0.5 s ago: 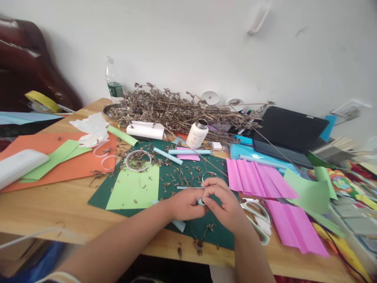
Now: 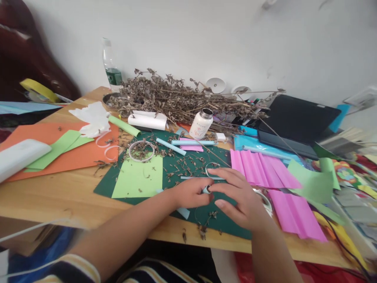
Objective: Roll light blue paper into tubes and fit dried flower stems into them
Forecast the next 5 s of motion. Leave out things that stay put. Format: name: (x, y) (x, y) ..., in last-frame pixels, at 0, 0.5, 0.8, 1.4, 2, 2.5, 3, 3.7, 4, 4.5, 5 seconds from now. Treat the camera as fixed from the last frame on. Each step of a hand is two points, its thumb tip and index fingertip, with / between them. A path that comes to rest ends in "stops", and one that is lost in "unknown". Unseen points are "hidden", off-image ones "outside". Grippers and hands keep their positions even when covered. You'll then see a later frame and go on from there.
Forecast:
light blue rolled paper tube: (207, 189) (206, 186) (205, 185) (206, 185) (195, 175) (196, 173) (198, 175) (208, 193) stops
short dried flower stem: hidden hidden hidden (213, 190) (214, 196) (223, 202) (210, 197) (219, 188) (214, 191) (223, 193) (216, 190)
left hand: (214, 198)/(211, 197) (211, 193)/(210, 194) (210, 192)/(209, 194) (210, 192)/(209, 193) (204, 179)/(200, 181) (205, 179)/(202, 181) (207, 180)/(203, 183) (216, 199)/(210, 198) (214, 198)/(210, 198) (214, 198)/(217, 197) (212, 198)/(222, 195)
right hand: (214, 199)/(208, 193) (225, 181)/(221, 180) (209, 198)/(204, 186) (213, 189)/(211, 191) (222, 196)/(217, 194) (232, 201)/(234, 208) (215, 195)/(212, 197) (217, 187)/(214, 190) (212, 191)/(208, 192) (214, 190)/(210, 190) (211, 189)/(207, 187)

